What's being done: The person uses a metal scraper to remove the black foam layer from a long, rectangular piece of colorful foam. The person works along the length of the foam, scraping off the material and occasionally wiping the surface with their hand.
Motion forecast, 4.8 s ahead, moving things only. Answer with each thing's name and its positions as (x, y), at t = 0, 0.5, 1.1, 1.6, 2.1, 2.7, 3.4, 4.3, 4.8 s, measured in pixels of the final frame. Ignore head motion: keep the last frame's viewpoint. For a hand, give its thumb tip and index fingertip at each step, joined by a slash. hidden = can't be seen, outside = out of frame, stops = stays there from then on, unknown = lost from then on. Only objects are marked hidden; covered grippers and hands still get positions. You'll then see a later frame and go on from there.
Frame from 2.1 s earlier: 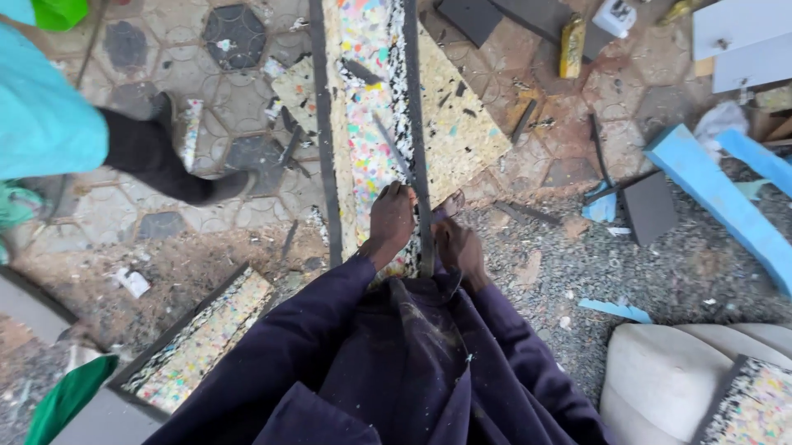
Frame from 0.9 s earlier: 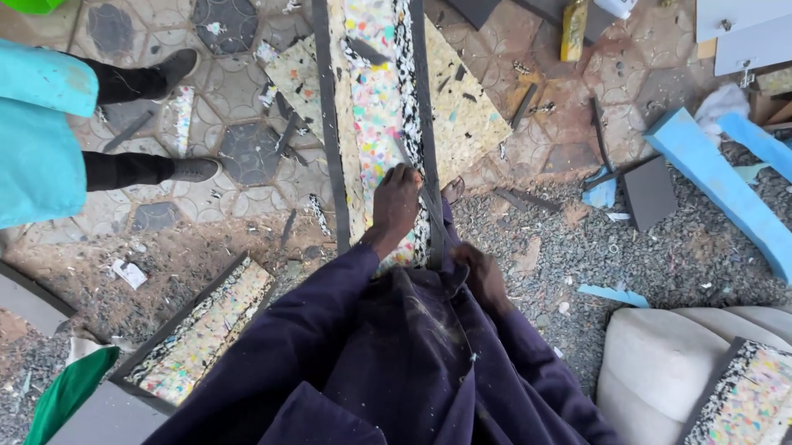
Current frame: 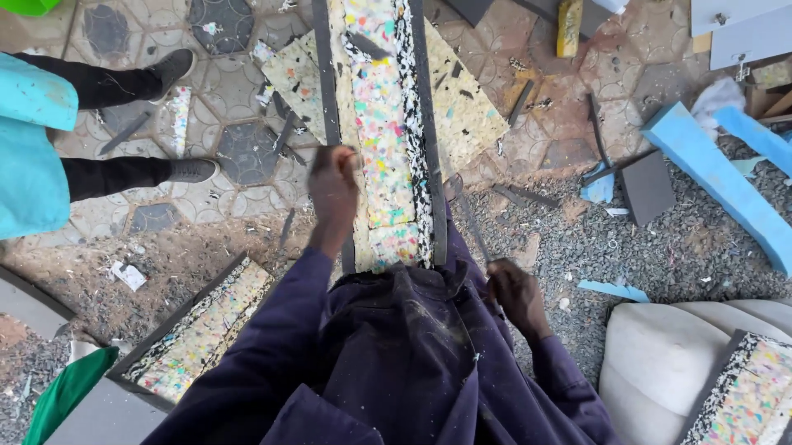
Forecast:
long thin metal blade: (471, 220) (480, 186) (493, 194) (455, 141) (440, 128) (448, 144) (446, 143) (443, 161) (445, 157)
long multicolored foam block with black sides: (376, 70) (376, 70) (376, 70) (384, 75) (382, 72) (390, 72) (394, 71) (392, 70) (382, 76)
left hand: (354, 152)/(351, 158) (304, 204)/(297, 210) (403, 185)/(402, 184) (436, 174)/(434, 176) (435, 166)/(432, 171) (430, 164)/(431, 170) (430, 163)/(430, 162) (438, 166)/(443, 167) (439, 168)/(438, 164)
right hand: (495, 270)/(488, 278) (488, 254)/(483, 266) (487, 259)/(482, 263) (469, 205)/(465, 210) (461, 183)/(457, 190) (471, 201)/(463, 203) (468, 202)/(460, 210) (466, 212)/(461, 219) (469, 211)/(463, 222)

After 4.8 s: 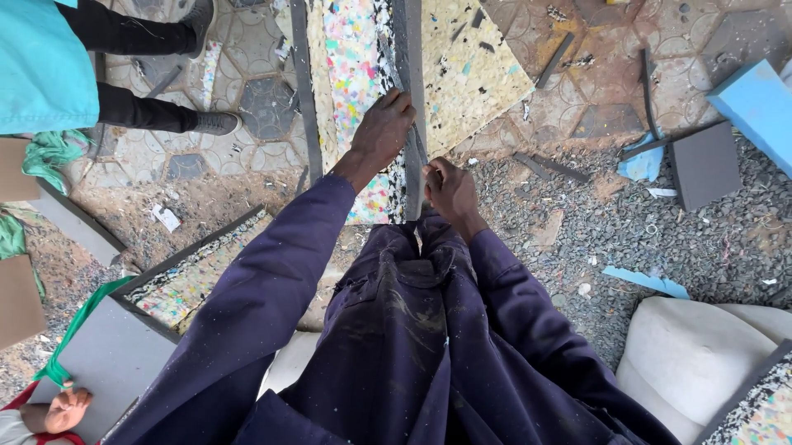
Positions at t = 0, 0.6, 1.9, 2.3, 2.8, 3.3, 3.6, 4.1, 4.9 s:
long thin metal blade: (403, 105) (402, 117) (387, 117) (394, 124) (413, 203) (417, 236) (416, 240) (474, 224) outside
long multicolored foam block with black sides: (350, 15) (346, 9) (344, 8) (351, 20) (348, 29) (345, 14) (339, 12) (339, 11) outside
left hand: (411, 120)/(410, 116) (407, 119)/(417, 103) (400, 154)/(394, 140) (413, 149)/(406, 150) (401, 148)/(394, 142) (384, 144)/(377, 139) (362, 150)/(352, 156) (276, 187)/(246, 156) (392, 74)/(364, 30)
right hand: (427, 166)/(424, 178) (427, 174)/(423, 182) (411, 181)/(412, 190) (414, 180)/(414, 188) (427, 268)/(427, 273) (421, 299)/(422, 304) (423, 303)/(427, 297) (468, 294)/(462, 301) (426, 3)/(421, 22)

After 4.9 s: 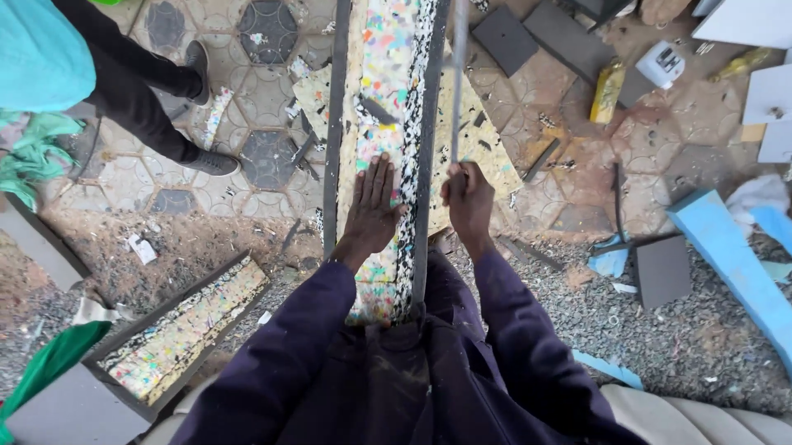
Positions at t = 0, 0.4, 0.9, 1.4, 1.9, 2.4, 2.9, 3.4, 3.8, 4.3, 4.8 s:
long thin metal blade: (458, 82) (432, 57) (428, 41) (433, 42) (441, 47) (441, 56) (437, 57) (445, 53) (435, 14) (440, 45) (425, 31)
long multicolored foam block with black sides: (384, 133) (381, 133) (371, 128) (377, 116) (391, 120) (391, 100) (389, 99) (395, 100) (378, 130) stops
left hand: (411, 203)/(392, 164) (408, 207)/(388, 166) (400, 203)/(382, 162) (406, 196)/(388, 154) (420, 183)/(399, 152) (410, 85)/(397, 52) (410, 85)/(392, 51) (423, 47)/(427, 21) (418, 34)/(424, 26) (407, 30)/(425, 20) (403, 33)/(433, 23)
right hand: (452, 165)/(445, 175) (442, 102)/(438, 114) (437, 81)/(439, 94) (449, 93)/(448, 107) (460, 112)/(461, 129) (459, 124)/(460, 135) (459, 120)/(457, 135) (468, 121)/(466, 137) (456, 69)/(466, 94) (459, 98)/(463, 118) (449, 82)/(448, 100)

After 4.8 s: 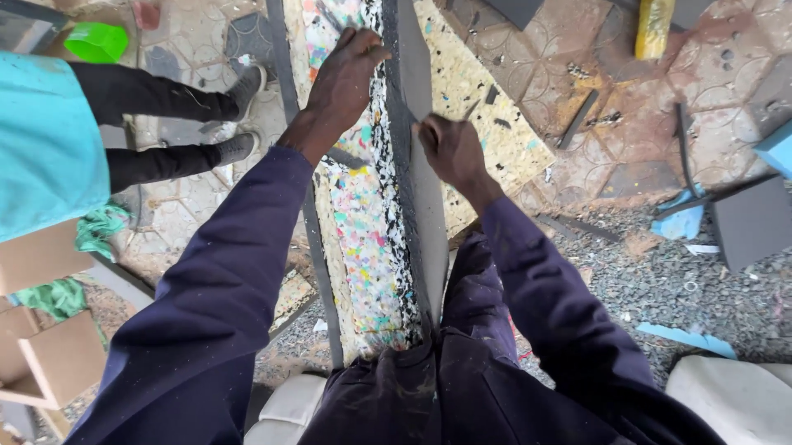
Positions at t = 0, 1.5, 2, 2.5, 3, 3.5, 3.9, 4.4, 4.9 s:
long thin metal blade: (376, 74) (388, 118) (394, 124) (404, 151) (395, 125) (401, 147) (409, 194) (413, 198) (387, 120)
left hand: (360, 70)/(390, 50) (365, 78)/(383, 62) (355, 89)/(383, 66) (375, 90)/(389, 69) (380, 117)/(380, 90) (367, 101)/(365, 99) (370, 116)/(368, 95) (331, 136)/(355, 104) (346, 172)/(352, 153)
right hand: (418, 124)/(422, 142) (428, 168)/(431, 193) (430, 184)/(438, 208) (434, 211)/(441, 232) (427, 195)/(432, 215) (438, 218)/(442, 238) (441, 258)/(446, 274) (441, 260)/(442, 271) (418, 180)/(426, 196)

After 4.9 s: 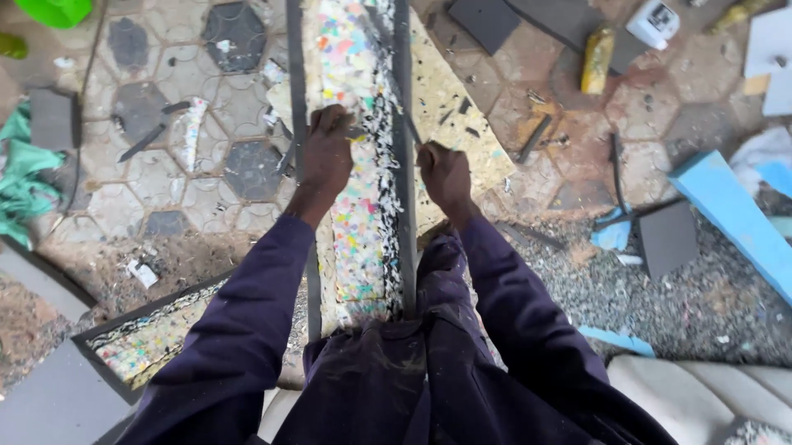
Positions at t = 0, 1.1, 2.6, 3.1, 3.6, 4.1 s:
long thin metal blade: (396, 87) (425, 319) (404, 316) (378, 317) (275, 294) (317, 221)
small dark foam scrap: hidden (330, 205) (331, 302) (288, 273) hidden hidden
left hand: (344, 141)/(353, 121) (336, 207)/(333, 201) (339, 312)/(336, 296) (292, 282)/(291, 269) (190, 233)/(195, 207) (225, 197)/(234, 180)
right hand: (419, 145)/(423, 164) (450, 367)/(447, 380) (406, 350)/(410, 369) (368, 365)/(365, 357) (244, 346)/(239, 342) (279, 257)/(263, 250)

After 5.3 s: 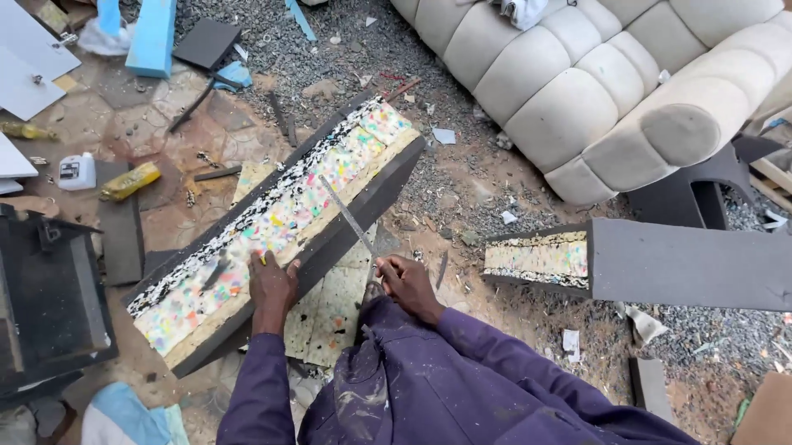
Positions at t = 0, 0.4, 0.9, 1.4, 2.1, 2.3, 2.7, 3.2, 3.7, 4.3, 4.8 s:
long thin metal blade: (349, 218) (301, 211) (317, 232) (232, 292) (250, 289) (251, 292) (253, 297) (248, 306) (222, 262) (243, 278) (263, 274)
long multicolored foam block with black sides: (280, 225) (278, 222) (273, 219) (266, 233) (267, 225) (265, 227) (268, 228) (270, 232) (268, 231) (271, 228) (264, 242)
left hand: (296, 258)/(266, 253) (295, 262)/(265, 256) (278, 269)/(261, 249) (229, 320)/(220, 297) (231, 326)/(218, 300) (230, 325)/(218, 300) (227, 320)/(219, 299) (236, 327)/(221, 298) stops
right hand: (381, 258)/(378, 275) (334, 254)/(332, 272) (322, 283)/(318, 291) (236, 347)/(235, 359) (280, 334)/(277, 352) (280, 339)/(276, 356) (284, 346)/(280, 359) (272, 355)/(269, 372) (258, 321)/(245, 334) (272, 334)/(268, 347) (274, 333)/(270, 344)

